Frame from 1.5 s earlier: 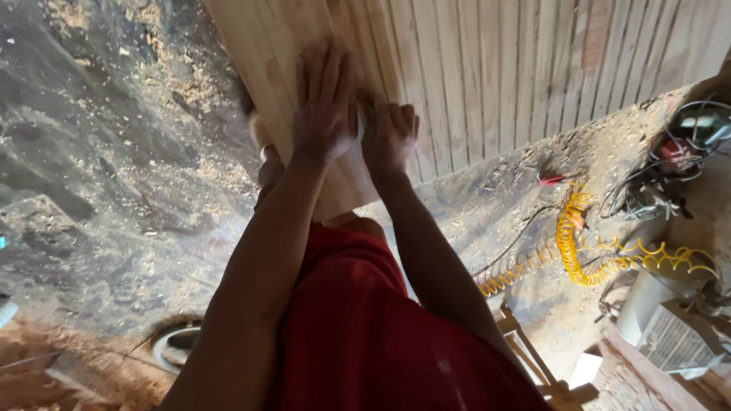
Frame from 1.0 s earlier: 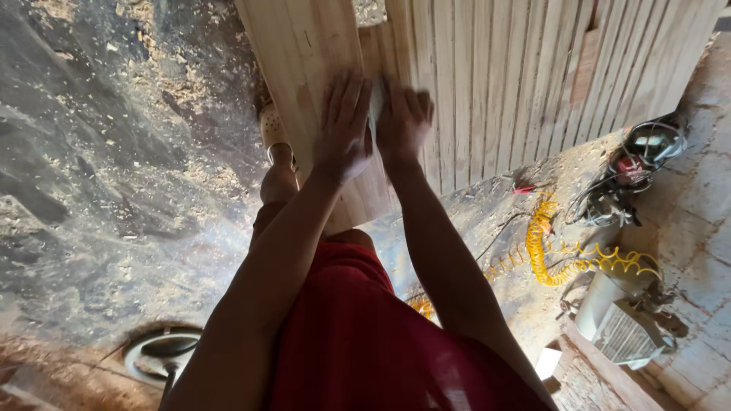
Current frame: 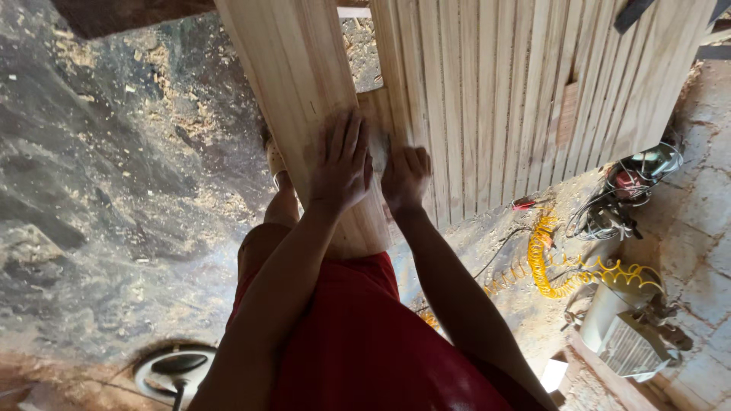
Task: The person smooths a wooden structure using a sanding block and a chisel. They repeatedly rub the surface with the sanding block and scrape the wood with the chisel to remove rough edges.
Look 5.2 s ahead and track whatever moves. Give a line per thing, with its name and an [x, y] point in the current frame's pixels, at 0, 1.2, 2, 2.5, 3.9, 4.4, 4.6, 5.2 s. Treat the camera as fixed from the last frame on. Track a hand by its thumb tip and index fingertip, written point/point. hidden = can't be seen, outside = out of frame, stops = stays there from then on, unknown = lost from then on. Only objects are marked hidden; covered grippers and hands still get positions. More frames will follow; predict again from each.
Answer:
narrow dark sanding block: [387, 154] [381, 122] [380, 104] [375, 153] [391, 195] [398, 218] [433, 259] [398, 258]
left hand: [369, 154]/[365, 118] [367, 153]/[363, 119] [369, 151]/[364, 116] [356, 149]/[360, 115] [359, 147]/[363, 127] stops
right hand: [394, 137]/[389, 131] [384, 122]/[382, 104] [383, 107]/[380, 95] [375, 122]/[374, 112] [396, 207]/[390, 186] [402, 217]/[400, 207] [428, 252]/[426, 249] [406, 237]/[401, 254]

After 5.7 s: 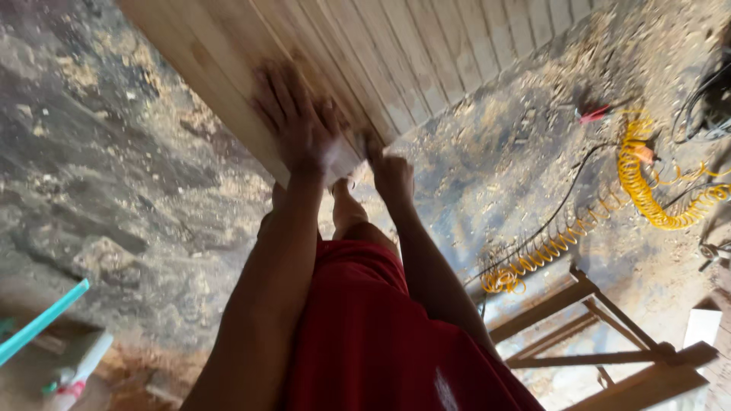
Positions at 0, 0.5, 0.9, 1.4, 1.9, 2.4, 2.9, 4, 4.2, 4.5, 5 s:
narrow dark sanding block: [372, 148] [371, 154] [375, 133] [372, 158] [373, 130] [371, 133] [377, 125] [391, 145] [384, 139] [377, 122] [382, 108]
left hand: [325, 93]/[288, 61] [328, 91]/[293, 60] [327, 92]/[291, 61] [332, 90]/[295, 56] [333, 97]/[297, 62] [329, 86]/[288, 47] [330, 89]/[294, 55] [339, 131]/[324, 99] [349, 135]/[331, 98] [350, 138]/[338, 103] [347, 132]/[333, 93]
right hand: [369, 148]/[375, 150] [372, 142]/[381, 169] [373, 134]/[383, 167] [373, 142]/[380, 148] [377, 145]/[386, 158] [378, 134]/[374, 116] [377, 139]/[389, 168] [392, 157]/[390, 134] [382, 160]/[376, 129] [380, 157]/[371, 115] [391, 147]/[374, 100]

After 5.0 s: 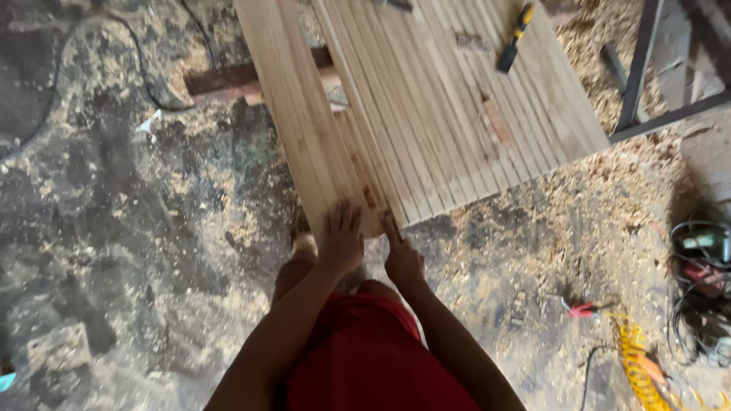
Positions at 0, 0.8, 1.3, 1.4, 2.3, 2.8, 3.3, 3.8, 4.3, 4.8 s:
narrow dark sanding block: [389, 226] [390, 239] [390, 244] [393, 239] [389, 247] [390, 247] [390, 241] [388, 242] [386, 242] [448, 250]
left hand: [361, 238]/[358, 209] [363, 244]/[362, 216] [364, 247]/[361, 216] [364, 248]/[361, 217] [365, 249]/[362, 219] [366, 247]/[363, 218] [365, 247]/[362, 218] [364, 247]/[361, 219] [362, 247]/[360, 218] [382, 261]/[376, 224]
right hand: [392, 258]/[385, 218] [399, 264]/[387, 231] [396, 266]/[388, 233] [396, 265]/[388, 233] [395, 268]/[391, 236] [397, 268]/[391, 235] [395, 267]/[390, 233] [398, 266]/[389, 230] [393, 263]/[384, 230] [440, 262]/[449, 235]

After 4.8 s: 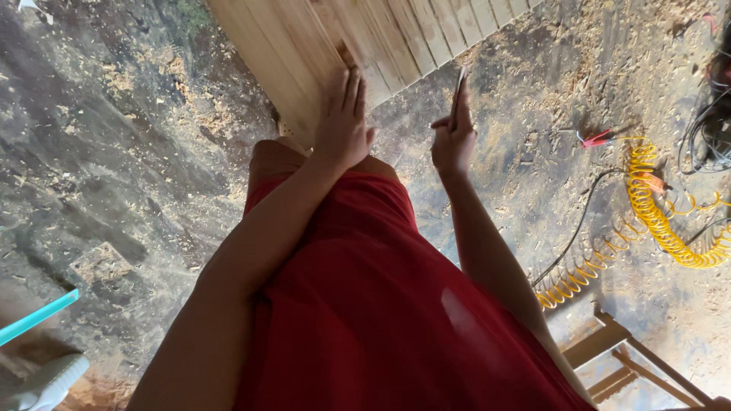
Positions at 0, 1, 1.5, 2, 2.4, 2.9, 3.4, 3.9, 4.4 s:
narrow dark sanding block: [458, 97] [400, 98] [391, 97] [385, 107] [386, 110] [388, 113] [419, 134] [397, 109] [424, 120]
left hand: [374, 126]/[359, 76] [339, 101]/[322, 59] [339, 106]/[321, 63] [338, 104]/[319, 62] [338, 106]/[319, 64] [348, 110]/[334, 67] [380, 159]/[384, 143] [350, 136]/[350, 86] [360, 134]/[356, 81]
right hand: [447, 116]/[460, 76] [388, 124]/[388, 90] [386, 118]/[381, 88] [384, 126]/[380, 98] [388, 126]/[384, 99] [390, 132]/[384, 101] [416, 143]/[421, 138] [397, 126]/[398, 103] [428, 143]/[429, 123]

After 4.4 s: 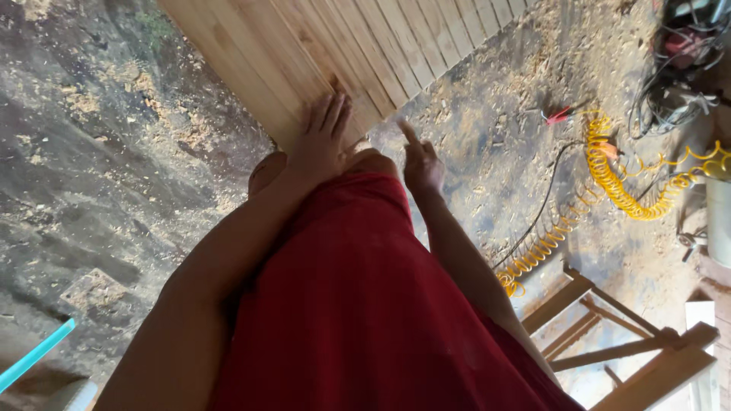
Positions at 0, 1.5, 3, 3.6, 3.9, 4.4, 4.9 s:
narrow dark sanding block: [408, 134] [584, 69] [377, 64] [336, 102] [313, 90] [287, 56] [261, 26]
left hand: [351, 154]/[345, 106] [437, 89]/[434, 59] [400, 62]/[386, 61] [366, 81]/[362, 83] [354, 63]/[353, 60] [334, 38]/[332, 33] [314, 6]/[314, 7]
right hand: [413, 155]/[413, 136] [528, 94]/[533, 71] [412, 30]/[397, 25] outside outside stops

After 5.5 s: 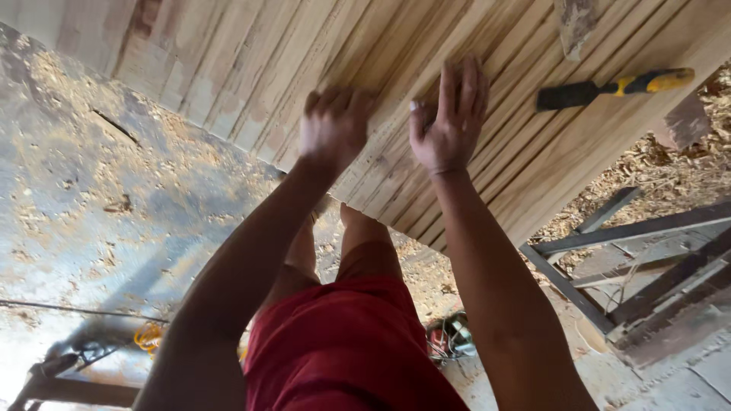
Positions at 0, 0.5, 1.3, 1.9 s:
narrow dark sanding block: [361, 105] [458, 34] stops
chisel with yellow and black handle: [614, 88] [614, 88] [597, 148] [557, 151]
left hand: [364, 97]/[369, 95] [371, 9]/outside [366, 42]/outside [385, 41]/outside
right hand: [420, 103]/[451, 65] [428, 118]/[460, 87] [580, 158]/[578, 151] [564, 137]/[521, 145]

